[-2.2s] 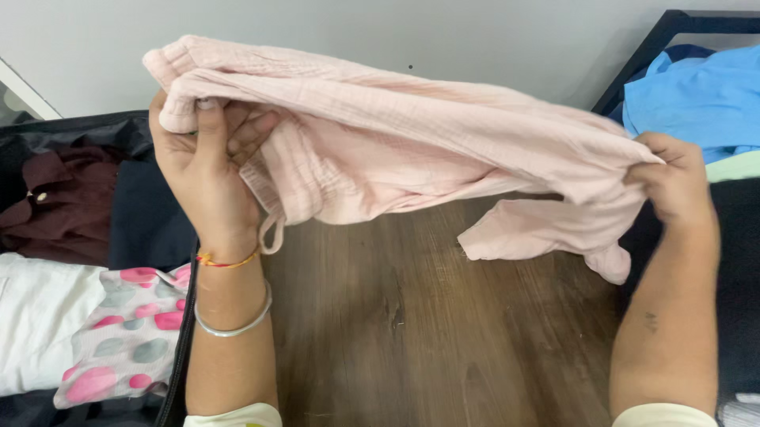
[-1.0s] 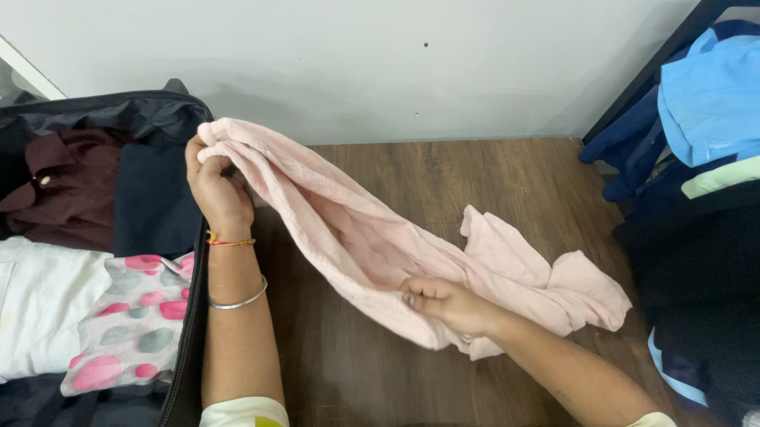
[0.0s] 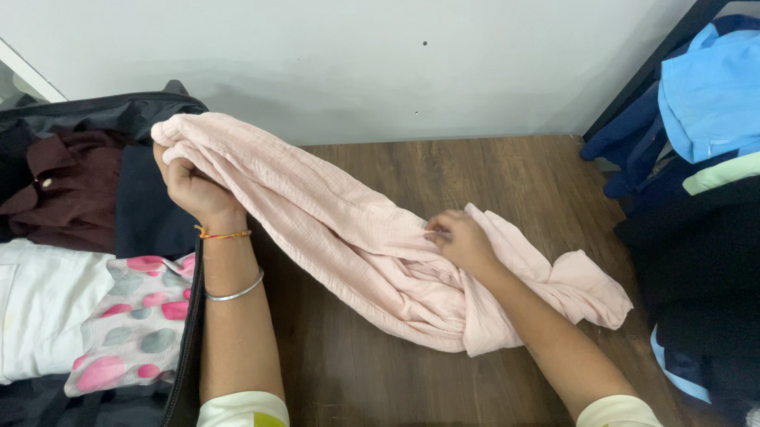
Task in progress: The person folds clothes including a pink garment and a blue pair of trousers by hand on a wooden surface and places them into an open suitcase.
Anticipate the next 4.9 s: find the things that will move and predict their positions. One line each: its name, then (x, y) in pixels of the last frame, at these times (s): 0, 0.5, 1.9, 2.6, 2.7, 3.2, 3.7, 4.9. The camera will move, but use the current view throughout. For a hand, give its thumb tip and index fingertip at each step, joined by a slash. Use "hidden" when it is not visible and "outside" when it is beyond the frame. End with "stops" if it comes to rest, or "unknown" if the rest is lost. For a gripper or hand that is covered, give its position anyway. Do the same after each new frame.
pale pink trousers: (380, 247) (384, 240) (263, 196) (250, 203) (250, 202) (249, 207) (234, 194) (262, 219)
left hand: (186, 152)/(179, 128) (182, 117)/(174, 95) (59, 144)/outside (355, 235)/(355, 230) (347, 256)/(348, 248) (307, 265)/(310, 265) (306, 219)/(316, 211) (322, 277)/(326, 262)
right hand: (428, 237)/(430, 231) (393, 311)/(392, 294) (367, 249)/(359, 241) (450, 221)/(451, 194) (476, 207)/(479, 197) (441, 163)/(454, 109) (507, 196)/(502, 181) (505, 234)/(512, 221)

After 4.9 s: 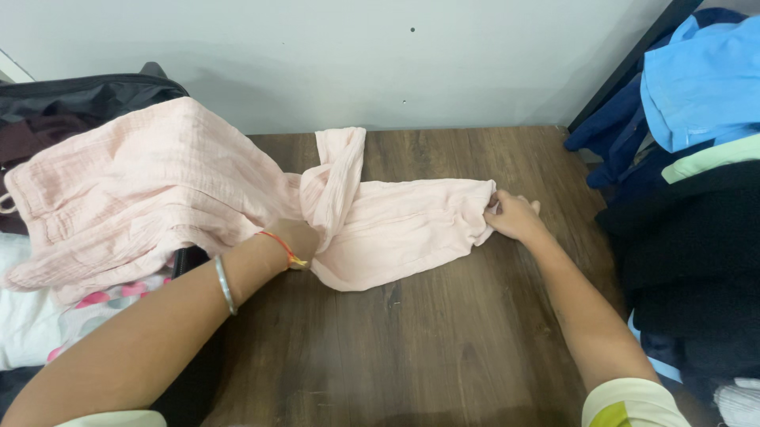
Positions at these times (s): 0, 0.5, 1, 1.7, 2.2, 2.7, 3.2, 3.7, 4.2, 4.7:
pale pink trousers: (243, 202) (251, 212) (271, 207) (276, 217) (278, 216) (279, 216) (276, 216) (279, 214) stops
left hand: (305, 258)/(309, 244) (477, 205)/(473, 174) (472, 205)/(469, 179) (478, 203)/(472, 174) (483, 206)/(479, 176) (484, 204)/(470, 174) (483, 203)/(466, 174) (490, 211)/(473, 176) stops
right hand: (486, 216)/(494, 203) (508, 203)/(506, 194) (480, 199)/(481, 195) (503, 206)/(500, 204) (597, 187)/(587, 184) (521, 183)/(521, 183) (515, 203)/(522, 171) (540, 180)/(548, 161) (530, 177)/(537, 179) (513, 232)/(508, 200)

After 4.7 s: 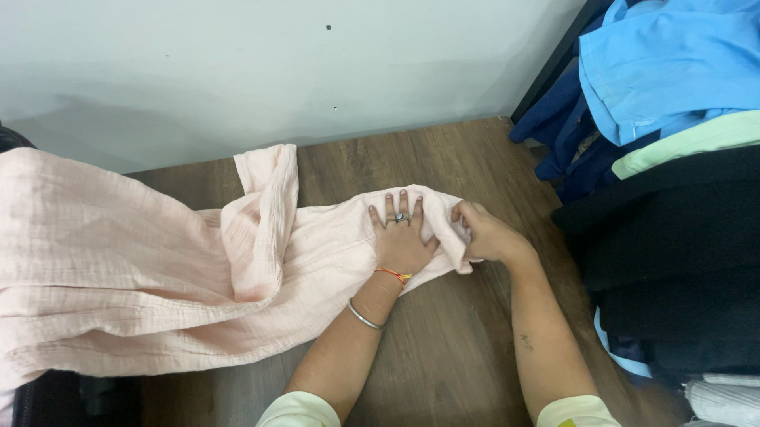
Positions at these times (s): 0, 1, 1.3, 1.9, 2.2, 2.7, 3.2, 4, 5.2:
pale pink trousers: (188, 279) (194, 270) (194, 268) (184, 262) (184, 263) (168, 257) (186, 262) (182, 258) (188, 252)
left hand: (438, 239)/(417, 197) (431, 225)/(418, 197) (411, 226)/(396, 200) (290, 252)/(295, 239) (288, 262)/(299, 243) (265, 245)/(287, 221) (302, 297)/(300, 283) (258, 237)/(265, 223) (277, 232)/(264, 218)
right hand: (465, 256)/(456, 220) (435, 221)/(442, 192) (438, 219)/(446, 193) (305, 240)/(288, 216) (332, 211)/(323, 202) (479, 129)/(464, 120) (498, 211)/(486, 202) (511, 161)/(516, 149) (465, 214)/(479, 187)

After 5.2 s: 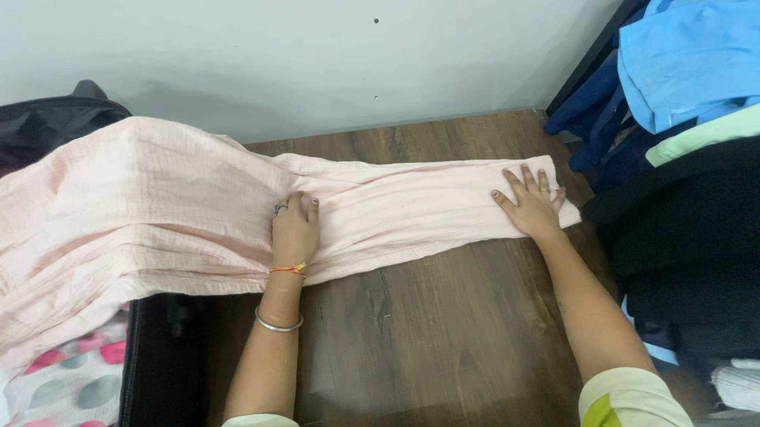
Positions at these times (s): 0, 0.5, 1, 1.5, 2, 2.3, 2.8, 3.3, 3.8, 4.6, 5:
pale pink trousers: (237, 219) (241, 210) (246, 217) (241, 211) (236, 210) (273, 216) (333, 224) (395, 230) (376, 222) (365, 224) (344, 222)
left hand: (317, 204)/(305, 192) (316, 161)/(307, 161) (395, 216)/(370, 183) (411, 211)/(385, 176) (429, 214)/(412, 176) (403, 198)/(376, 169) (406, 207)/(375, 176) (400, 206)/(372, 176) (466, 207)/(457, 180) (466, 218)/(444, 186) (401, 185)/(400, 177)
right hand: (492, 195)/(506, 170) (494, 192)/(515, 170) (525, 199)/(559, 196) (464, 169)/(457, 155) (439, 191)/(462, 186) (487, 187)/(511, 183) (520, 187)/(544, 165) (449, 213)/(460, 180) (463, 207)/(466, 178) (492, 189)/(492, 171) (447, 206)/(447, 184)

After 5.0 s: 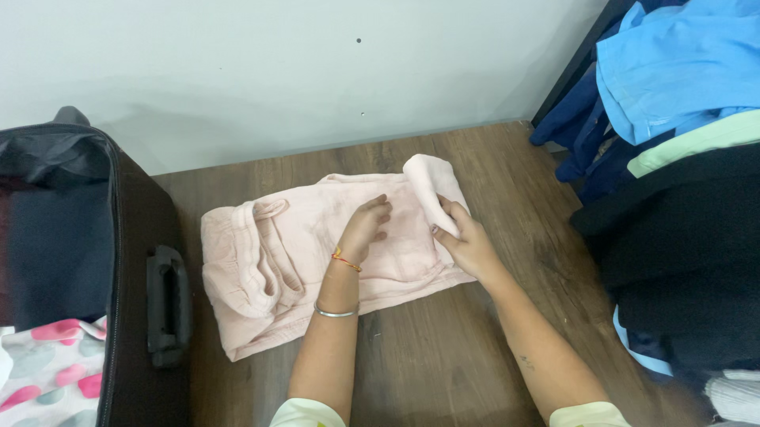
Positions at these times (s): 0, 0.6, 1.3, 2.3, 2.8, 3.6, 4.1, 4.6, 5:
pale pink trousers: (327, 249) (331, 254) (386, 241) (376, 246) (361, 245) (339, 243) (343, 252) (343, 252) (417, 240)
left hand: (386, 209)/(387, 199) (409, 234)/(397, 201) (313, 250)/(292, 231) (448, 253)/(432, 213) (444, 253)/(420, 213) (375, 252)/(368, 244) (408, 223)/(389, 195) (400, 222)/(374, 195) (388, 248)/(368, 221)
right hand: (431, 230)/(431, 208) (408, 260)/(412, 217) (482, 246)/(486, 207) (518, 220)/(547, 212) (480, 218)/(498, 190) (401, 271)/(416, 217) (399, 277)/(422, 216) (437, 245)/(445, 231) (497, 226)/(510, 206)

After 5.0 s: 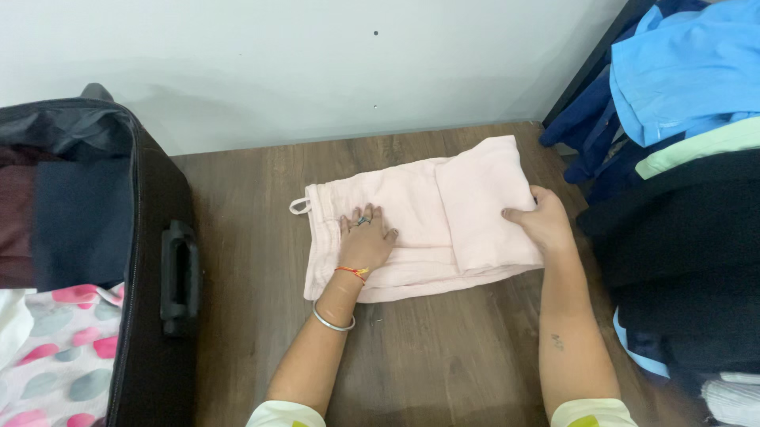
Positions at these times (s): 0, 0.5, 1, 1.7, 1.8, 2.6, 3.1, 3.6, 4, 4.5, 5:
pale pink trousers: (422, 225) (383, 225) (396, 215) (340, 221) (337, 220) (281, 224) (95, 272) outside outside outside outside
left hand: (393, 233)/(373, 205) (392, 250)/(381, 216) (325, 205)/(326, 215) (324, 219)/(301, 228) (321, 220)/(303, 231) (263, 242)/(257, 227) (62, 327)/(12, 293) outside outside outside outside
right hand: (501, 214)/(514, 195) (407, 247)/(434, 199) (416, 227)/(417, 183) (351, 231)/(363, 227) (349, 233)/(357, 226) (315, 228)/(307, 204) (220, 252)/(174, 203) outside outside outside outside

